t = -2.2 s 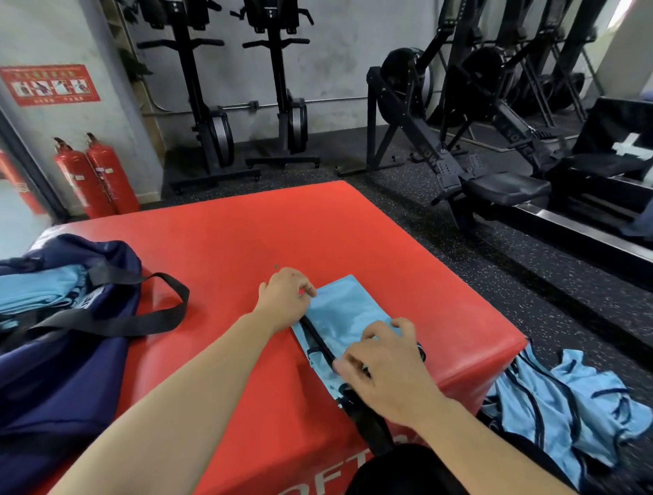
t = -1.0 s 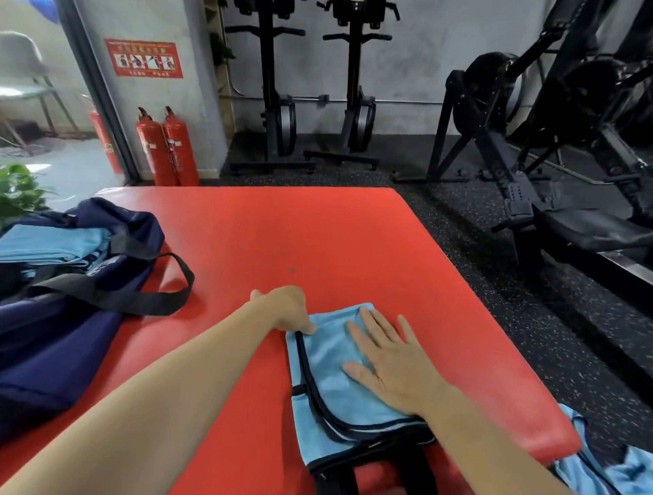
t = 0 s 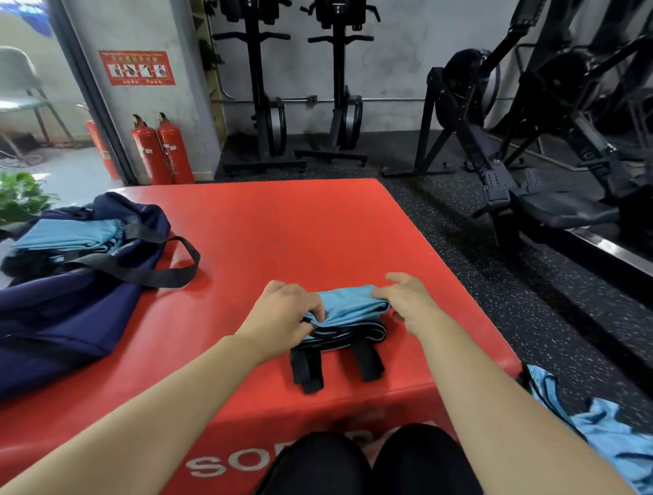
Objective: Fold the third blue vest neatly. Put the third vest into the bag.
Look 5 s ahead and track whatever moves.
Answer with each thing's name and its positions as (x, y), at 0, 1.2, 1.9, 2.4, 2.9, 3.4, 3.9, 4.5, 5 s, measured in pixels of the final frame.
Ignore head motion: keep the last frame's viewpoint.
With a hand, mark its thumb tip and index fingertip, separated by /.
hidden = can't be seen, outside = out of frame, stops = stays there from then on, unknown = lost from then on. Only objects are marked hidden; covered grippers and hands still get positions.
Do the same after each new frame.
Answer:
light blue vest with black trim: (345, 314) (333, 325) (318, 342) (53, 252) (12, 199) (45, 219) (57, 220) (25, 222) hidden
left hand: (304, 322)/(319, 319) (311, 317)/(285, 286) (290, 356)/(274, 356) (32, 263)/(29, 266) outside (31, 232)/(17, 230) (57, 233)/(53, 217) (133, 239)/(137, 214) (387, 310)/(394, 277)
right hand: (371, 297)/(380, 281) (363, 312)/(358, 308) (361, 336)/(366, 341) (133, 269)/(149, 270) (86, 209)/(89, 211) (104, 219)/(107, 227) (83, 241)/(75, 223) (199, 256)/(198, 227) (469, 361)/(461, 309)

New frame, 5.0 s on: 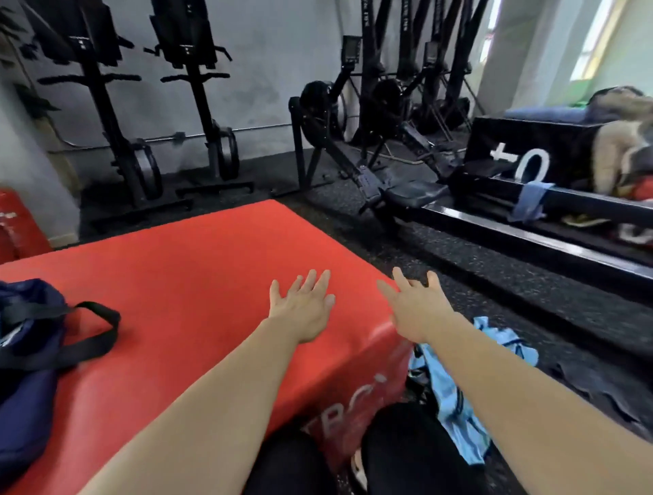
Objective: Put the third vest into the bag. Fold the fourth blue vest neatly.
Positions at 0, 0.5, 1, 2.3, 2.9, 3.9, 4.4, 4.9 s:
light blue vest with black trim: (454, 393) (454, 393) (454, 393) (462, 350) (504, 335) (485, 330) (471, 303) (462, 308)
left hand: (330, 293)/(326, 268) (475, 298)/(470, 278) (464, 325)/(459, 310) (457, 322)/(456, 304) (502, 294)/(485, 292) (457, 248)/(457, 252) (398, 228)/(401, 229) (448, 245)/(436, 250)
right hand: (396, 309)/(379, 276) (527, 333)/(511, 301) (502, 355)/(492, 333) (481, 319)/(477, 322) (518, 266)/(502, 267) (474, 256)/(486, 262) (462, 249)/(463, 256) (451, 236)/(454, 235)

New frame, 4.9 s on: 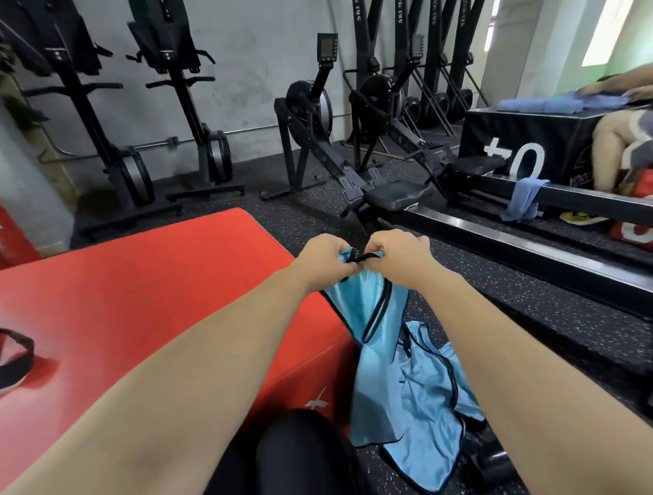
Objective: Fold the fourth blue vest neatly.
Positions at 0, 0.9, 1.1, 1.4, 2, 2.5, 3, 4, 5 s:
light blue vest with black trim: (373, 337) (345, 337) (358, 345) (387, 357) (401, 321) (383, 266) (363, 261) (233, 286) (206, 312)
left hand: (360, 267)/(344, 273) (299, 271)/(295, 272) (349, 269)/(340, 263) (379, 272)/(361, 269) (349, 212)/(354, 216) (326, 187)/(329, 192) (309, 176)/(315, 180) (85, 282)/(107, 285) (153, 329)/(161, 313)
right hand: (364, 257)/(367, 255) (396, 248)/(389, 248) (383, 252)/(389, 257) (376, 267)/(390, 267) (434, 207)/(450, 225) (422, 182)/(436, 199) (400, 177)/(418, 190) (129, 370)/(137, 370) (52, 451)/(75, 459)

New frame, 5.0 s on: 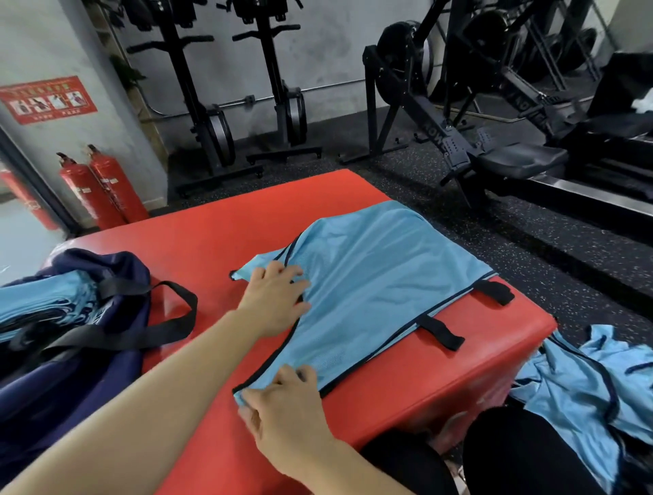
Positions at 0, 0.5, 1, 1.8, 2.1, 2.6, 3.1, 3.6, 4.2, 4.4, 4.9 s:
light blue vest with black trim: (367, 286) (356, 281) (329, 289) (331, 287) (342, 282) (348, 296) (365, 309) (366, 299) (377, 313) (373, 322) (352, 312)
left hand: (312, 298)/(311, 280) (332, 321)/(314, 281) (220, 270)/(214, 281) (220, 271)/(225, 273) (296, 305)/(275, 278) (318, 338)/(291, 300) (340, 384)/(291, 332) (382, 310)/(341, 273) (388, 321)/(342, 295) (322, 275)/(311, 254) (287, 266)/(285, 262)
right hand: (243, 417)/(264, 429) (374, 311)/(397, 278) (308, 344)/(334, 308) (329, 337)/(347, 316) (390, 291)/(414, 261) (428, 308)/(448, 282) (469, 325)/(491, 311) (409, 287)/(412, 257) (427, 301)/(434, 285) (422, 240)/(422, 228) (398, 232)/(394, 228)

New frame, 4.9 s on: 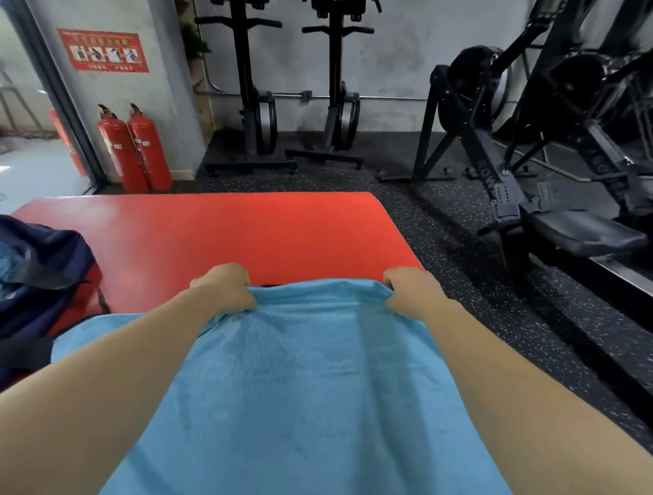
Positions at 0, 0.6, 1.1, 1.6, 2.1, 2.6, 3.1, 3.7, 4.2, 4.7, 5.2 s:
light blue vest with black trim: (306, 388) (309, 444) (307, 430) (312, 382) (318, 372) (319, 377) (326, 399) (305, 429) (293, 425) (271, 389) (294, 380)
left hand: (247, 301)/(246, 296) (216, 345)/(240, 319) (209, 307)/(228, 302) (204, 265)/(210, 261) (308, 316)/(299, 288) (309, 318)/(294, 277) (318, 337)/(301, 291) outside/(294, 413) (279, 446)/(259, 369) (141, 296)/(146, 269) (281, 321)/(271, 280)
right hand: (397, 297)/(394, 292) (419, 343)/(395, 322) (435, 319)/(427, 320) (447, 263)/(441, 259) (365, 303)/(380, 272) (358, 297)/(374, 265) (398, 364)/(404, 311) (385, 478)/(401, 390) (353, 458)/(368, 355) (264, 378)/(288, 320) (350, 292)/(354, 288)

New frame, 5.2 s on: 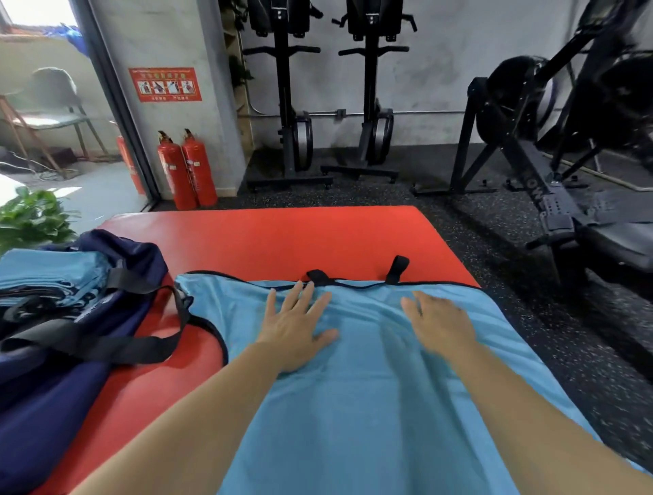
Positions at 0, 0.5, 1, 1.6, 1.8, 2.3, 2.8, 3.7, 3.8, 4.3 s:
light blue vest with black trim: (352, 388) (365, 371) (362, 366) (369, 379) (374, 433) (390, 463) (396, 480) outside outside outside
left hand: (341, 328)/(327, 290) (328, 275)/(325, 266) (313, 272)/(313, 275) (300, 256)/(293, 256) (280, 337)/(272, 336) (249, 463)/(240, 473) outside outside outside outside
right hand: (405, 303)/(407, 299) (418, 278)/(411, 267) (421, 276)/(416, 269) (469, 280)/(462, 270) (502, 343)/(496, 341) (562, 452)/(532, 426) outside outside/(474, 479) outside/(468, 492) outside/(466, 482)

